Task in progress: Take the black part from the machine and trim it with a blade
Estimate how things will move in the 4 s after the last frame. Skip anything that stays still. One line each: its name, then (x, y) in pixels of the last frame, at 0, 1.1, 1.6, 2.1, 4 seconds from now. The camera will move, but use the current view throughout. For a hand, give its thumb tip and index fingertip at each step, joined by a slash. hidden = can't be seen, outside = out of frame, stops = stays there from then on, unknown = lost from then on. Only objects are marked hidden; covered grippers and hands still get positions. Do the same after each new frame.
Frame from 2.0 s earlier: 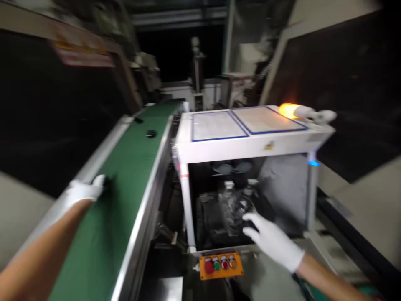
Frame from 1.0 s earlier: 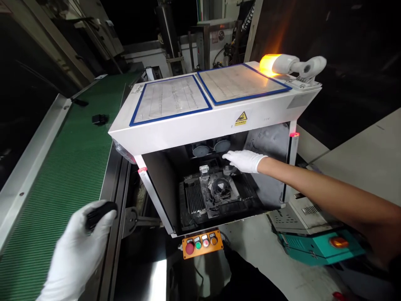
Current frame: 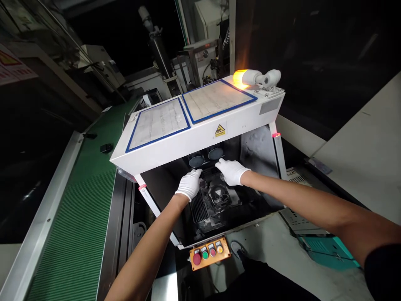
left hand: (202, 179)/(201, 171) (206, 177)/(202, 174) (202, 171)/(200, 176) (203, 172)/(201, 178) (212, 297)/(216, 292)
right hand: (226, 178)/(219, 169) (224, 174)/(220, 169) (218, 171)/(220, 168) (219, 172)/(221, 169) (194, 179)/(201, 174)

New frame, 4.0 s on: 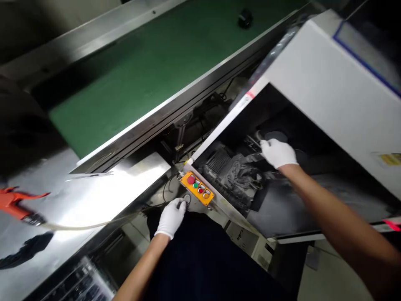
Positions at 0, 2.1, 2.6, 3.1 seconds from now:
left hand: (182, 203)/(183, 203) outside unknown
right hand: (261, 142)/(265, 146) (171, 207)/(179, 203) unknown

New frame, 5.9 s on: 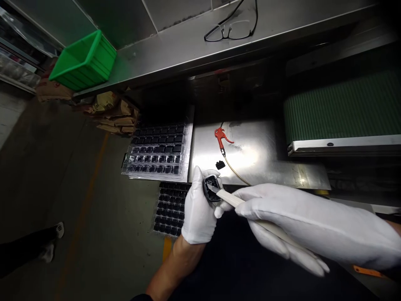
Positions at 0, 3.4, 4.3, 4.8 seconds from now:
black plastic part: (212, 188) (216, 180) (208, 187) (216, 191)
left hand: (198, 166)/(215, 176) (214, 174)/(212, 167) (202, 174)/(214, 189) (209, 178)/(223, 180)

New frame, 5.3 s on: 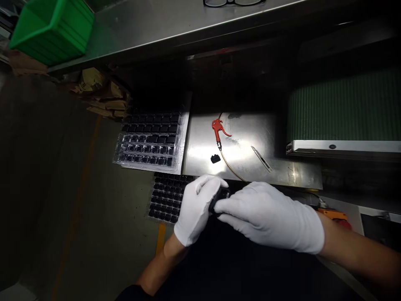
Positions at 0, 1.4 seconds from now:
left hand: (217, 180)/(229, 189) (216, 185)/(232, 199)
right hand: (222, 213)/(221, 215) (222, 220)/(220, 226)

